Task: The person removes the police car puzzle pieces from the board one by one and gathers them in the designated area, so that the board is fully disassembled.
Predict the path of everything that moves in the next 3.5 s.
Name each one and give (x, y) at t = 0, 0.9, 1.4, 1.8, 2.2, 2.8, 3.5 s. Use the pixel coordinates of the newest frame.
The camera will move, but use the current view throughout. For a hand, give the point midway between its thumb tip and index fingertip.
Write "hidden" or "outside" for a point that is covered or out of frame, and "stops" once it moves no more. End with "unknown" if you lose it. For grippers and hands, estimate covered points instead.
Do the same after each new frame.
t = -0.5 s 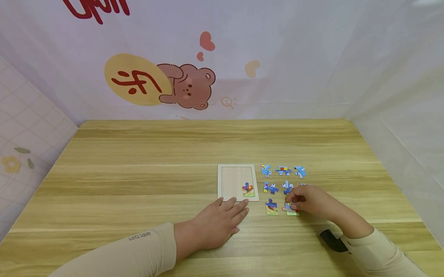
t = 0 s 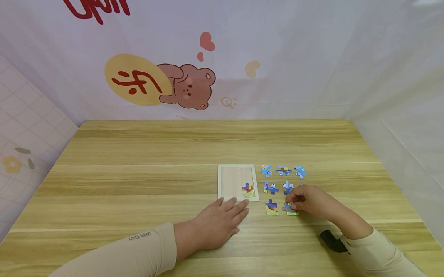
colorful corner puzzle piece with blue, red and yellow-green pattern: (248, 190) (248, 190) (248, 190) (248, 191) (249, 191) (248, 191) (262, 184)
right hand: (290, 209) (268, 183) (251, 186) (249, 189) (249, 190) (250, 190) (264, 182)

